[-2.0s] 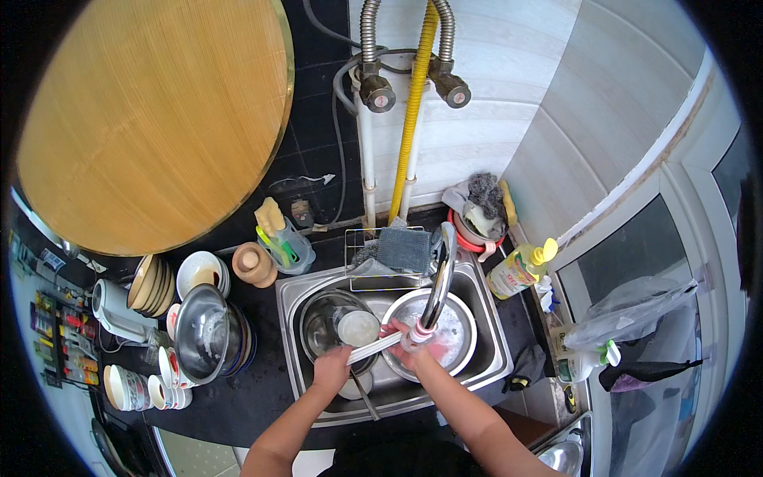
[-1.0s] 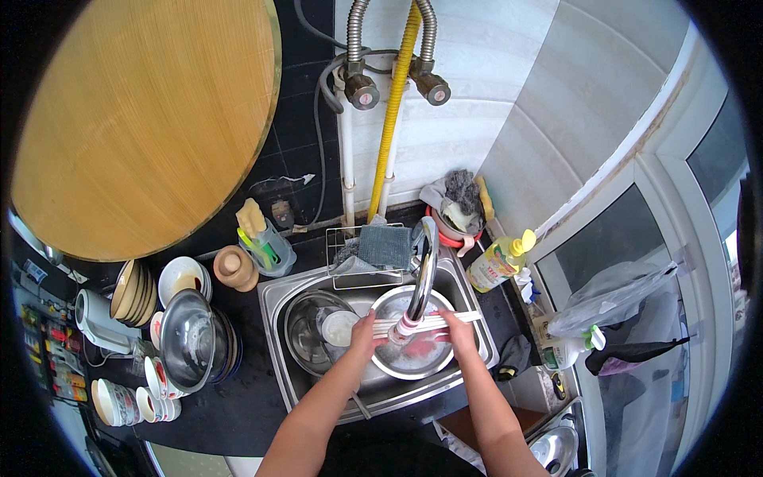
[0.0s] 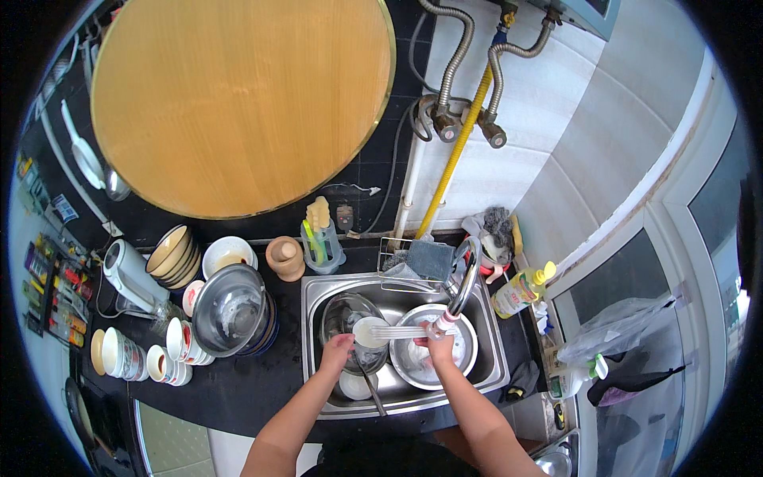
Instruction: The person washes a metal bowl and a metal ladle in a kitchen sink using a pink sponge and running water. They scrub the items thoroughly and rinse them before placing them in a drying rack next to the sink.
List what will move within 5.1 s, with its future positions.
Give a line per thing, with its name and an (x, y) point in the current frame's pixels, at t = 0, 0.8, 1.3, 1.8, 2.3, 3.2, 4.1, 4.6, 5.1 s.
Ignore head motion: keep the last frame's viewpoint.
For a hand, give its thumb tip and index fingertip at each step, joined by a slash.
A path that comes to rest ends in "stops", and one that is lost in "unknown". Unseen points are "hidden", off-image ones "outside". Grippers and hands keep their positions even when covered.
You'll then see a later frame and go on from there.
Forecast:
bundle of white chopsticks: (412, 332) (401, 319) (416, 320) (395, 332) (323, 309) hidden hidden hidden hidden
left hand: (353, 336)/(352, 336) (323, 369)/(321, 365) (322, 376)/(314, 364) (244, 378)/(245, 363) (153, 344)/(153, 331) (68, 250)/(70, 241) (59, 196)/(62, 185) unknown
right hand: (425, 324)/(423, 323) (413, 305)/(409, 307) (428, 307)/(428, 307) (420, 315)/(416, 318) (353, 252)/(365, 253) unknown

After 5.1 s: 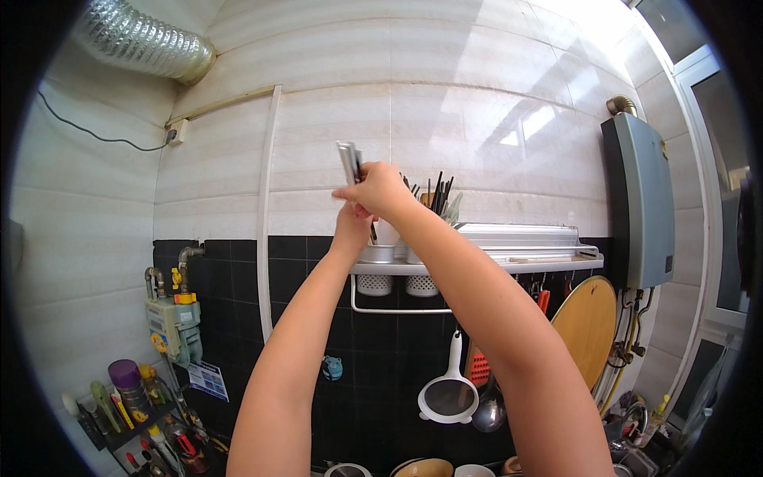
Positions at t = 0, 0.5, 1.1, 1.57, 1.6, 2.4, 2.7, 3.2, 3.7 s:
bundle of white chopsticks: (355, 185) (374, 200) (373, 214) (373, 214) (373, 214) hidden hidden hidden hidden
left hand: (374, 205)/(376, 201) (380, 219)/(365, 223) (377, 251)/(343, 217) (433, 434)/(435, 387) (441, 451)/(447, 406) outside outside outside outside
right hand: (347, 193)/(356, 179) (395, 212)/(394, 191) (418, 258)/(405, 232) (539, 420)/(528, 402) (545, 431)/(534, 415) unknown

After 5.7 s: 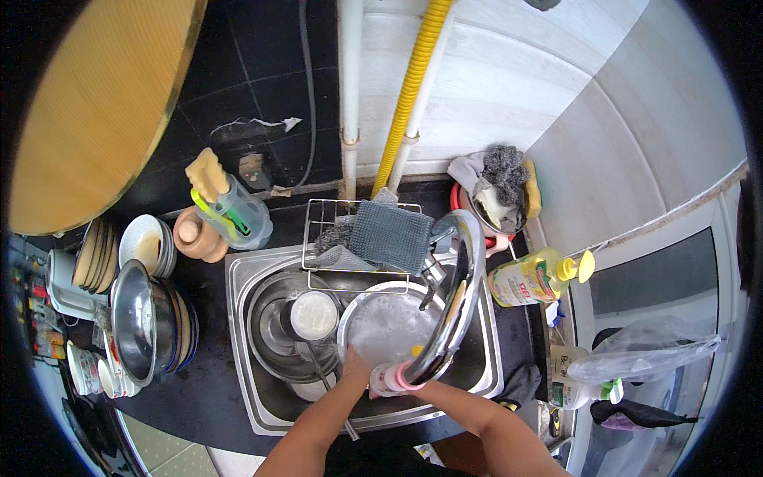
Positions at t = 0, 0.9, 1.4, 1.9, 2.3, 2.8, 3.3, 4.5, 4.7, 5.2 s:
large steel bowl: (391, 336) (404, 338) (414, 369) (369, 381) (360, 375) (356, 352) (358, 361) (386, 348) (378, 363) (363, 361)
pink sponge: hidden hidden (448, 318) (369, 322) (346, 329) (406, 335) (414, 341) (363, 226) stops
left hand: (365, 358)/(373, 353) (391, 377)/(397, 371) (383, 357)/(390, 344) (334, 339)/(351, 342) (322, 338)/(340, 344) (299, 331)/(324, 335) (298, 326)/(323, 338) (346, 330)/(366, 324) (353, 342)/(368, 338) (334, 341)/(354, 335)
right hand: (380, 385)/(381, 379) (433, 366)/(433, 364) (444, 333)/(444, 320) (373, 338)/(371, 319) (353, 338)/(346, 321) (403, 334)/(406, 317) (415, 350)/(417, 338) (426, 353)/(429, 335) (395, 370)/(395, 347) (372, 376)/(363, 354)

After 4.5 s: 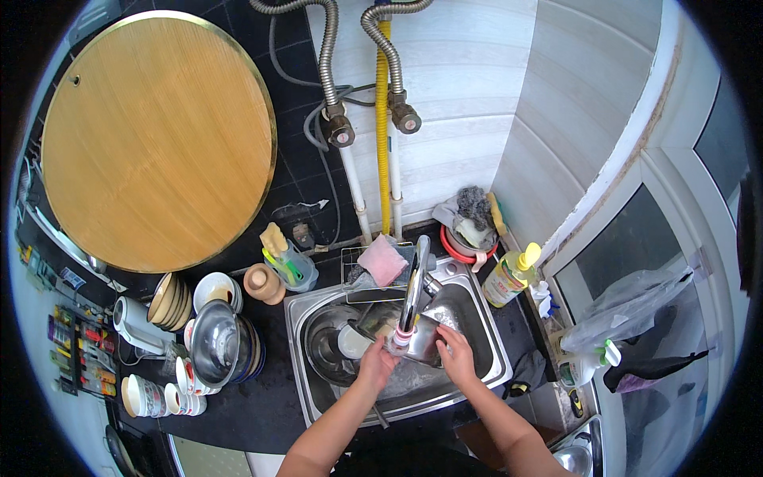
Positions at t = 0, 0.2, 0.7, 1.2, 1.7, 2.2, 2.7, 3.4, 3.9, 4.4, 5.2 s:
large steel bowl: (403, 334) (397, 343) (388, 344) (385, 340) (372, 342) (372, 359) (369, 354) (399, 362) (411, 353) (418, 341) (376, 344)
left hand: (379, 335)/(394, 331) (385, 344)/(397, 342) (370, 343)/(386, 340) (346, 345)/(363, 340) (322, 357)/(337, 350) (311, 350)/(329, 350) (310, 345)/(326, 352) (369, 354)/(382, 367) (386, 336)/(398, 341) (390, 327)/(398, 327) (323, 351)/(332, 353)
right hand: (438, 344)/(438, 331) (414, 357)/(413, 339) (399, 364)/(391, 348) (416, 352)/(432, 326) (423, 347)/(417, 343) (425, 349)/(423, 341) (419, 335)/(403, 344) (407, 338)/(407, 326) (427, 336)/(429, 324) (450, 350)/(456, 340) (410, 373)/(401, 367)

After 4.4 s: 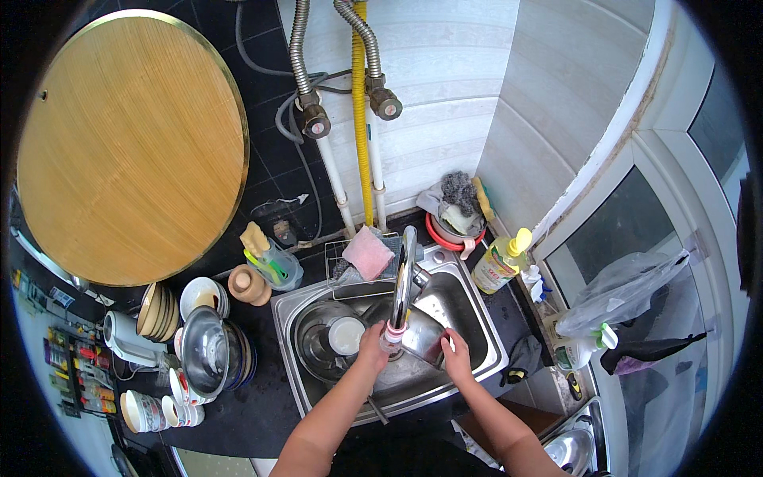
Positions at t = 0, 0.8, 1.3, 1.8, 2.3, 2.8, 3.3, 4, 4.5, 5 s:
large steel bowl: (410, 334) (368, 340) (330, 354) (329, 363) (335, 399) (379, 362) (413, 363) (398, 359) stops
left hand: (380, 322)/(389, 320) (315, 350)/(324, 352) (283, 351)/(298, 351) (330, 366)/(326, 355) (336, 416)/(330, 400) (360, 410)/(361, 404) (356, 371)/(342, 357) (364, 391)/(364, 383) (364, 397)/(362, 387) (366, 397)/(363, 386)
right hand: (444, 340)/(449, 330) (405, 367)/(395, 361) (401, 371)/(395, 365) (404, 370)/(399, 364) (407, 361)/(395, 366) (429, 376)/(425, 378) (457, 386)/(458, 379) (412, 373)/(419, 351) (387, 367)/(390, 343) (377, 365)/(382, 340)

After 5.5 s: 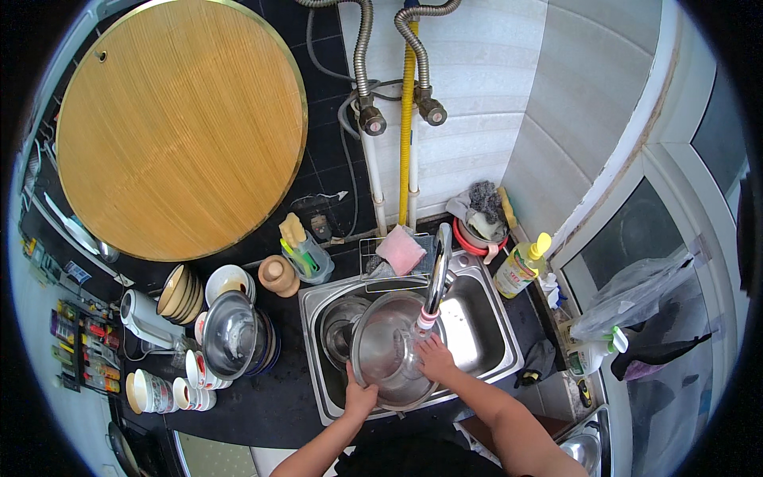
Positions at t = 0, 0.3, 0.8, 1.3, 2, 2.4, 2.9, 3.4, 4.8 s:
large steel bowl: (397, 351) (393, 351) (381, 350) (428, 366) (419, 358) (404, 350) (412, 365) (441, 366) (439, 361)
left hand: (372, 383)/(347, 360) (371, 383)/(343, 364) (360, 387)/(343, 371) (388, 390)/(388, 382) (385, 384)/(386, 381) (378, 381)/(375, 371) (369, 376)/(371, 369) (394, 354)/(384, 346) (390, 344)/(389, 343)
right hand: (415, 367)/(414, 344) (408, 367)/(412, 342) (412, 361)/(437, 333) (391, 356)/(377, 328) (416, 354)/(419, 332) (393, 396)/(388, 378) (454, 339)/(465, 328) (489, 353)/(497, 349) (496, 331)/(493, 337)

